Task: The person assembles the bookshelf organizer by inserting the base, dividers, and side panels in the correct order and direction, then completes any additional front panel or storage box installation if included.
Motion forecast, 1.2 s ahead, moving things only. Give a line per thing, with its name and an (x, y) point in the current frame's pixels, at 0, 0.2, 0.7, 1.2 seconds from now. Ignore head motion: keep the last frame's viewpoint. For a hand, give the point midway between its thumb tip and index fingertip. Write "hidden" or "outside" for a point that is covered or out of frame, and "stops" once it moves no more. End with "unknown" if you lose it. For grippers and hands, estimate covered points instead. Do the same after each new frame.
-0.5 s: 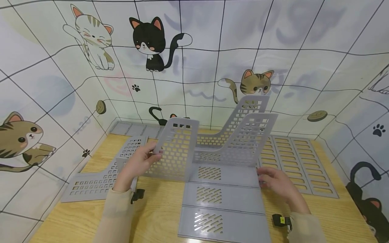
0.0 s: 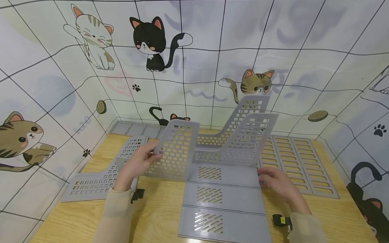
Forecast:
gray L-shaped lattice divider: (170, 157) (171, 160) (180, 157) (181, 156)
left hand: (163, 159) (167, 161) (176, 154) (177, 154)

